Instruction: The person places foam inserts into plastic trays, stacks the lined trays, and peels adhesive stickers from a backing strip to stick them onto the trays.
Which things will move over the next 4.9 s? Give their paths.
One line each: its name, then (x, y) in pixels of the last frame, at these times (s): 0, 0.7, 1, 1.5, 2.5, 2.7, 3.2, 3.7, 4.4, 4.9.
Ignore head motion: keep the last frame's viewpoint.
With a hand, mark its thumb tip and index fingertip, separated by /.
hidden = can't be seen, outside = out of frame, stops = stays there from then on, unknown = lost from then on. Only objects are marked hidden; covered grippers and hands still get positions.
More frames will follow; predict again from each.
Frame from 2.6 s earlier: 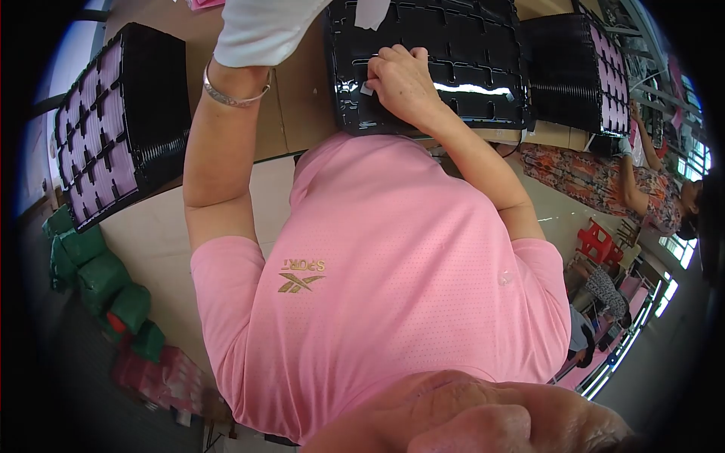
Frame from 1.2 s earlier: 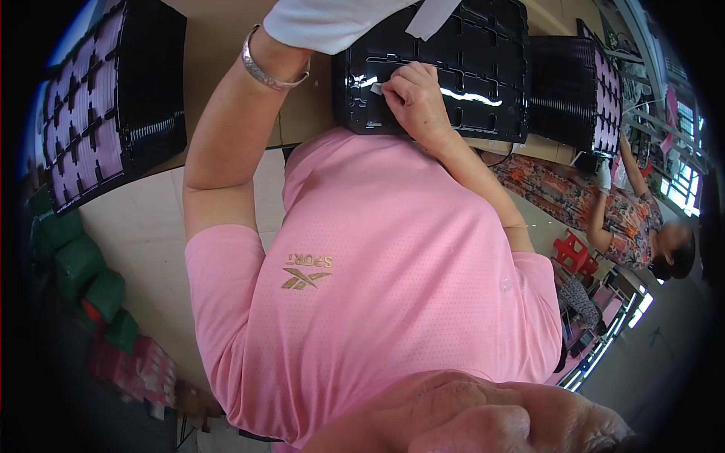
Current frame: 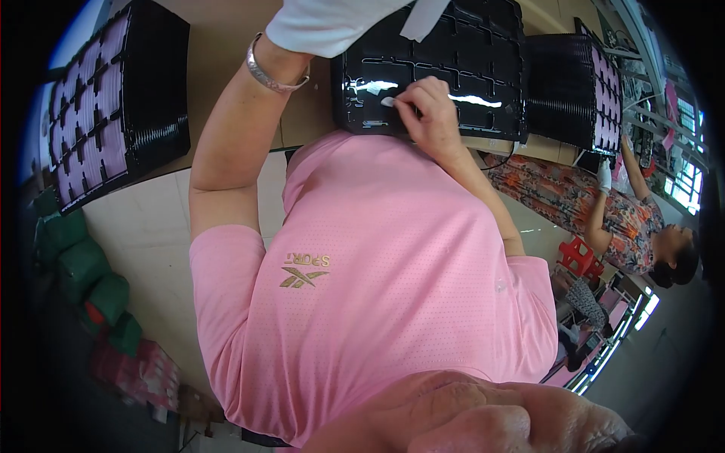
small white sticker: (389, 102) (358, 82) (358, 82) hidden hidden hidden hidden hidden hidden hidden
right hand: (401, 103)/(405, 102) (506, 46)/(505, 45) outside outside outside outside outside outside outside outside

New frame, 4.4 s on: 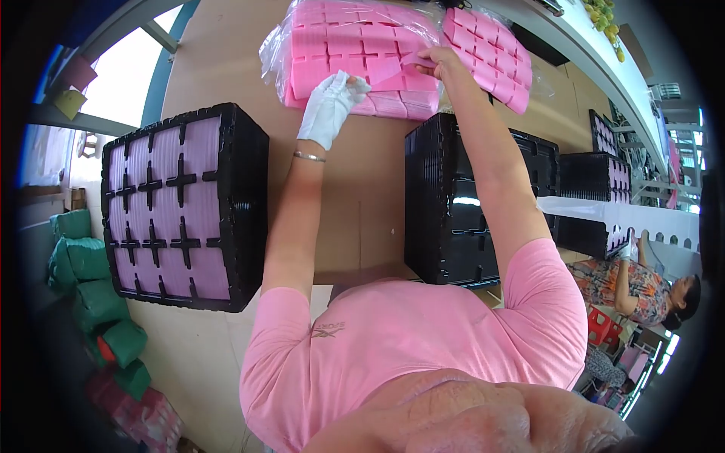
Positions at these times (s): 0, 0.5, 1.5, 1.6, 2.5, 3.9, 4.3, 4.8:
pink foam insert: (360, 54) (368, 56) (494, 127) (509, 144) (515, 227) (513, 235) (513, 230) (508, 221)
left hand: (339, 72)/(352, 77) (299, 90)/(334, 77) (466, 115)/(467, 115) (484, 130)/(483, 132) (489, 246)/(480, 237) (474, 267)/(459, 240) (480, 257)/(500, 209) (465, 270)/(476, 209)
right hand: (416, 51)/(417, 49) (452, 43)/(447, 41) (549, 121)/(547, 123) (557, 145)/(556, 145) (554, 241)/(550, 237) (557, 248)/(568, 236) (542, 253)/(555, 220) (547, 249)/(552, 211)

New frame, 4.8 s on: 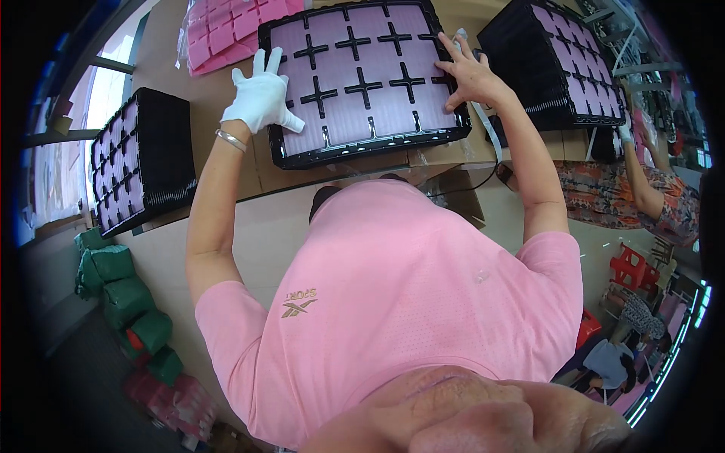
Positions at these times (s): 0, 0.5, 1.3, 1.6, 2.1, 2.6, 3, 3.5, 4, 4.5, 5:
black plastic tray: (362, 82) (362, 82) (362, 82) (365, 70) (363, 57) (159, 112) (127, 170) (117, 173) (120, 166) stops
pink foam insert: (362, 79) (365, 74) (365, 74) (365, 67) (362, 55) (157, 113) (126, 170) (117, 173) (119, 166) stops
left hand: (286, 132)/(278, 72) (283, 78)/(287, 28) (298, 116)/(303, 54) (275, 63)/(268, 75) (248, 51)/(257, 74) (81, 164)/(91, 153) (85, 192)/(95, 203) (81, 184)/(90, 194) (52, 198)/(60, 189) (67, 176)/(47, 196) (128, 158)/(126, 101)

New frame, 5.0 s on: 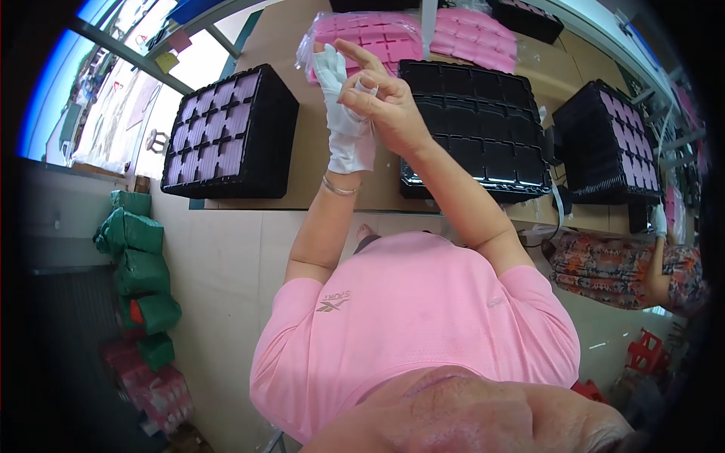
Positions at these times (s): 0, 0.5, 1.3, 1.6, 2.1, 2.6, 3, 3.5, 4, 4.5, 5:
white sticker backing strip: (429, 20) (429, 20) (429, 20) (429, 20) (429, 20) (429, 20) (429, 20) (488, 27) (513, 49) (409, 32) (359, 52)
small white sticker: hidden hidden hidden hidden hidden hidden hidden (495, 44) (526, 48) (458, 63) (417, 76)
left hand: (359, 87)/(336, 50) (386, 98)/(399, 59) (433, 132)/(329, 111) (296, 140)/(382, 84) (292, 134)/(301, 148) (316, 64)/(319, 67) (417, 28)/(414, 5) (492, 52)/(492, 47) (535, 35)/(517, 43) (415, 19)/(412, 17) (366, 13)/(367, 14)
right hand: (345, 102)/(336, 82) (413, 131)/(422, 122) (416, 187)/(424, 186) (429, 158)/(425, 156) (489, 123)/(488, 122) (524, 124)/(523, 127) (514, 95)/(513, 93) (502, 51)/(501, 43) (527, 58)/(533, 55) (469, 68)/(468, 54) (422, 68)/(424, 64)

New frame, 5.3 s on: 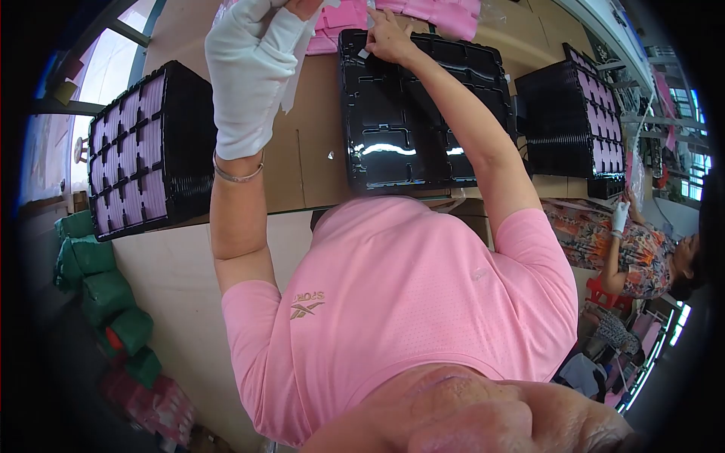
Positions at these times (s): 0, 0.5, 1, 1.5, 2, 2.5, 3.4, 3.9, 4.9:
white sticker backing strip: (298, 57) (286, 73) (297, 65) (299, 58) (301, 51) (294, 70) (305, 54) (303, 53) (305, 48)
left hand: outside (309, 3)/(314, 5) (324, 3)/(323, 8) outside outside outside outside outside outside
right hand: (372, 45)/(375, 43) (365, 47)/(368, 43) (365, 49)/(365, 41) (366, 54)/(368, 51) (365, 45)/(364, 41) (369, 58)/(373, 55) (365, 46)/(369, 42) (369, 47)/(372, 42) (366, 44)/(360, 24)

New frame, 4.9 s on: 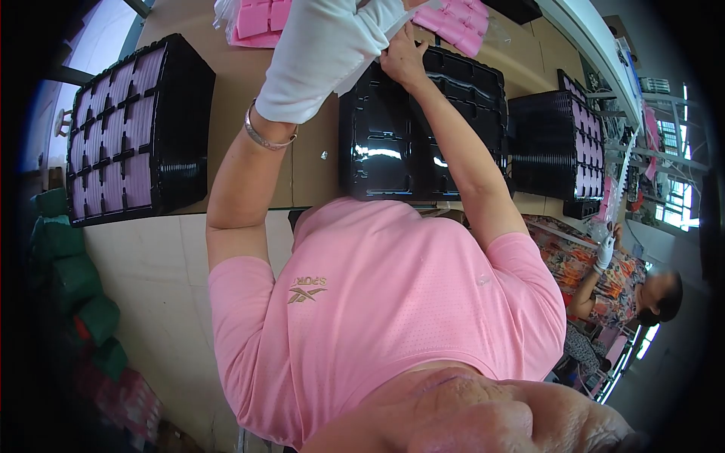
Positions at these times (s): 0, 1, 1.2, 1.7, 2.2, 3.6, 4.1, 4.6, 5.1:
white sticker backing strip: (360, 68) (338, 89) (338, 87) (457, 84) (551, 103) (580, 118) (484, 10) (473, 30) (485, 28)
small white sticker: hidden hidden hidden hidden hidden (578, 124) (512, 102) (491, 93) (494, 92)
left hand: outside (410, 8)/(406, 3) (410, 9)/(406, 1) (483, 51)/(471, 34) (555, 108)/(548, 101) (588, 128)/(577, 120) (481, 28)/(473, 19) (476, 44)/(468, 34) (488, 45)/(477, 38)
right hand: (381, 50)/(379, 28) (381, 64)/(381, 62) (381, 62)/(382, 60) (513, 168)/(515, 167) (491, 246)/(494, 245) (570, 133)/(573, 132) (519, 106)/(520, 104) (498, 97)/(501, 89) (501, 91)/(502, 89)

